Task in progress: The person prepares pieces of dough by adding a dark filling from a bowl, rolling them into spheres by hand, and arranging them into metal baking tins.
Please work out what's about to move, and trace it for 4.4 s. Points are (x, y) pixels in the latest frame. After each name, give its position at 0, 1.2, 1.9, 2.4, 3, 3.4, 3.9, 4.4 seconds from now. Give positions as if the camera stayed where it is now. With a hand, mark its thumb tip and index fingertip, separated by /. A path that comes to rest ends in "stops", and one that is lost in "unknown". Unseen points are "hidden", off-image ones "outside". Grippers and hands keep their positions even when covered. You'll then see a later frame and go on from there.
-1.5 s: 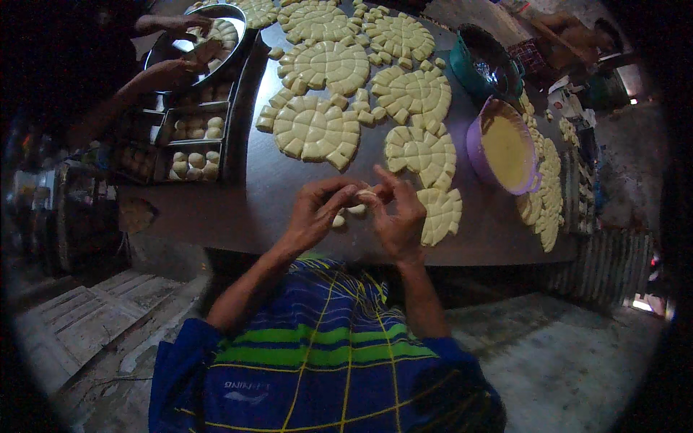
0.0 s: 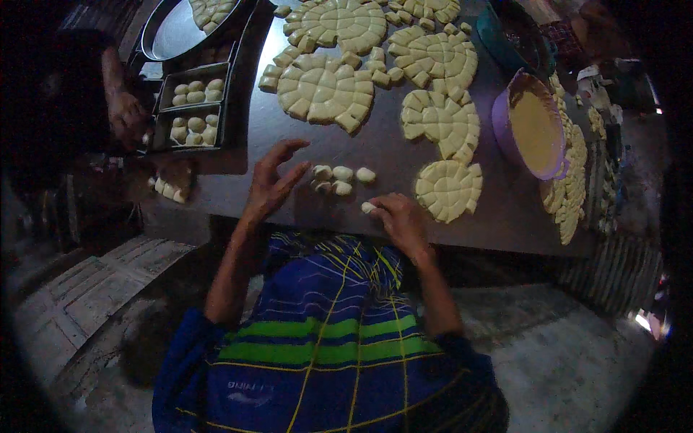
small dough ball: (368, 207) (343, 187) (365, 192) stops
filled dough piece: hidden (471, 206) (471, 207) (481, 226) (448, 191) (492, 205) (423, 192) (469, 203)
left hand: (309, 167)/(308, 144) (324, 192)/(330, 170) (331, 182)/(332, 170) (426, 244)/(435, 236) (436, 179)/(444, 183) (410, 191)/(412, 184) (400, 193)/(398, 174) (469, 202)/(466, 183)
right hand: (379, 209)/(376, 196) (338, 200)/(337, 169) (473, 216)/(476, 209) (480, 233)/(483, 228) (425, 210)/(428, 191) (493, 205)/(499, 197) (428, 200)/(427, 185) (430, 203)/(428, 185)

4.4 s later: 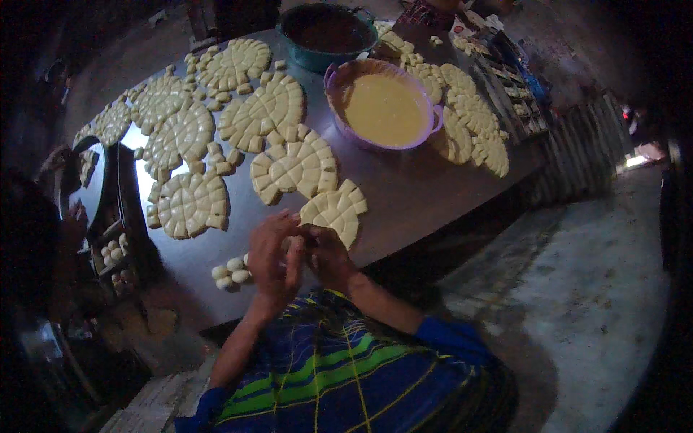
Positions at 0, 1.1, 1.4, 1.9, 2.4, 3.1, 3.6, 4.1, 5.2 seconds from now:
filled dough piece: (295, 242) (379, 131) (376, 142) (390, 138) (320, 175) (262, 233) (241, 265) (222, 260) (241, 246)
left hand: (303, 239)/(299, 221) (254, 236)/(257, 235) (252, 234)/(255, 233) (258, 232)/(261, 231) (302, 193)/(320, 188) (250, 230)/(257, 230) (240, 263)/(244, 256) (221, 249)/(235, 241) (241, 248)/(244, 237)
right hand: (295, 253)/(287, 238) (391, 138)/(375, 132) (383, 145)/(369, 142) (396, 139)/(382, 135) (334, 183)/(322, 142) (289, 252)/(276, 231) (259, 257)/(249, 246) (243, 265)/(222, 251) (256, 244)/(256, 238)

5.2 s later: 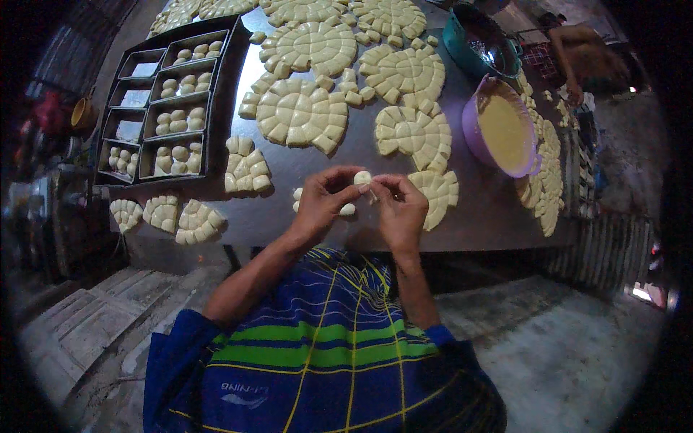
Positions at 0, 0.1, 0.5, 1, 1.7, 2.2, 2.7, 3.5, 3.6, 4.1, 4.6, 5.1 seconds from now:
small dough ball: (348, 209) (348, 209) (348, 209) (348, 209) (348, 209) (348, 209) (348, 209) (344, 213) (352, 211) (155, 152) hidden hidden
cluster of dough balls: (322, 201) (322, 201) (322, 201) (322, 201) (322, 201) (322, 201) (324, 199) (342, 208) (352, 205) (160, 151) (138, 130) (138, 129)
filled dough piece: (364, 182) (364, 182) (365, 190) (363, 200) (367, 217) (351, 215) (362, 162) stops
left hand: (362, 183)/(362, 174) (362, 182)/(362, 173) (360, 185)/(362, 181) (361, 202)/(365, 199) (359, 211)/(358, 203) (351, 219)/(346, 183) (300, 214)/(304, 186) (327, 206)/(329, 193) (337, 206)/(338, 194) (160, 166)/(173, 148) (135, 127)/(139, 117) (139, 131)/(145, 115)
right hand: (374, 187)/(376, 181) (374, 188)/(376, 179) (374, 203)/(369, 191) (370, 200)/(367, 190) (368, 213)/(365, 215) (358, 213)/(357, 201) (345, 190)/(348, 169) (343, 208)/(337, 190) (349, 211)/(345, 190) (156, 158)/(167, 143) (142, 136)/(143, 118) (144, 135)/(142, 120)

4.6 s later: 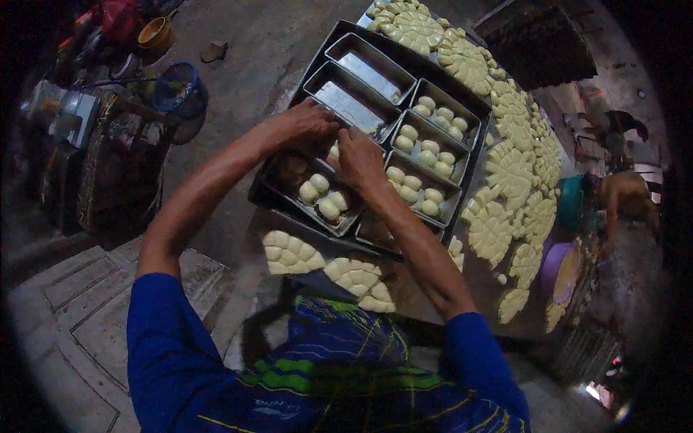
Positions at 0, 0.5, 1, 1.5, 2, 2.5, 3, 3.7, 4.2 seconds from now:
cluster of dough balls: (334, 152) (343, 156) (339, 154) (351, 160) (364, 167) stops
left hand: (322, 139)/(332, 130) (330, 151)/(346, 135) (332, 149)/(347, 139) (320, 146)/(334, 132) (408, 200)/(428, 184) (488, 313)/(483, 310) (483, 307)/(477, 303) (484, 308)/(479, 304) (498, 310)/(492, 308)
right hand: (331, 158)/(343, 139) (352, 170)/(357, 151) (344, 171)/(345, 156) (334, 166)/(332, 152) (475, 280)/(474, 273) (505, 289)/(507, 281) (491, 276)/(492, 267) (513, 297)/(516, 298) (522, 314)/(525, 309)

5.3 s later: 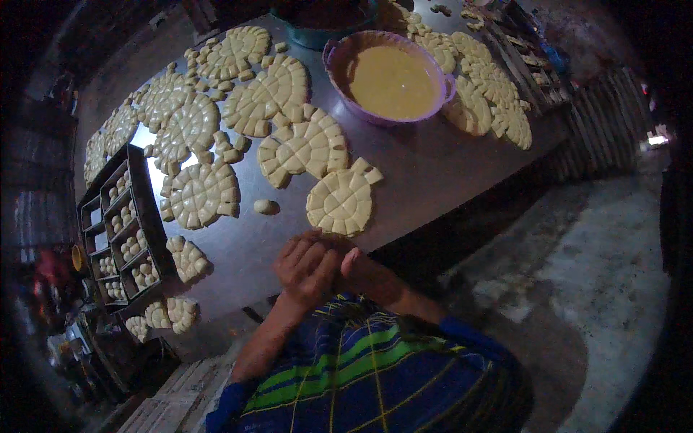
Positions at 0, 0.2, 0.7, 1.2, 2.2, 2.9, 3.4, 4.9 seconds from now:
filled dough piece: hidden hidden (423, 160) (386, 107) (394, 114) (311, 148) (305, 200) (275, 229)
left hand: (348, 255)/(337, 251) (362, 270)/(352, 254) (330, 212)/(335, 207) (231, 222)/(240, 222) (250, 211)/(257, 212) (293, 185)/(313, 177) (279, 208)/(290, 201) (262, 225)/(274, 217)
right hand: (331, 279)/(323, 274) (358, 301)/(347, 293) (423, 164)/(415, 149) (390, 108)/(375, 104) (398, 116)/(385, 114) (329, 163)/(311, 126) (327, 202)/(321, 166) (286, 243)/(270, 225)

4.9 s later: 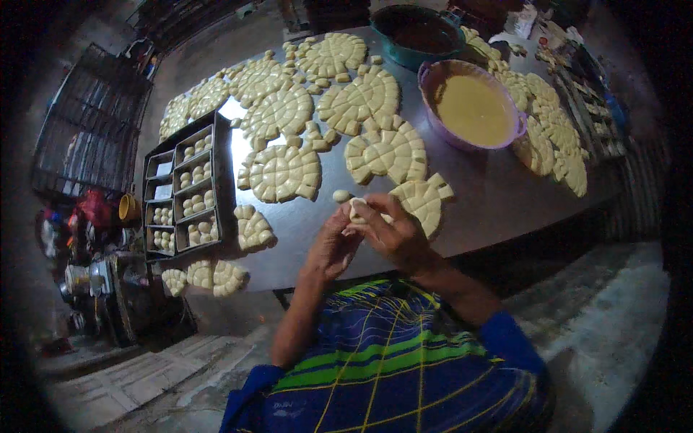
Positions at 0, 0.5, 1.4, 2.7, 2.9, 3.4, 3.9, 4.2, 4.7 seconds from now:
filled dough piece: (341, 196) (341, 196) (341, 196) (341, 196) (341, 196) (341, 196) (337, 210) (334, 218) (330, 231)
filled dough piece: (358, 210) (366, 200) (354, 229) (344, 225) (344, 226) (343, 209) (338, 209) (334, 216) (330, 241)
left hand: (343, 208)/(354, 204) (368, 205)/(367, 192) (346, 234)/(352, 231) (293, 225)/(295, 207) (290, 230)/(291, 217) (292, 230)/(293, 219) (292, 237)/(294, 225) (291, 238)/(291, 227) (283, 242)/(285, 233)
right hand: (364, 226)/(357, 204) (377, 210)/(377, 198) (354, 230)/(354, 220) (353, 228)/(347, 216) (353, 230)/(349, 219) (349, 217)/(346, 196) (345, 213)/(340, 197) (336, 223)/(331, 209) (346, 239)/(337, 223)

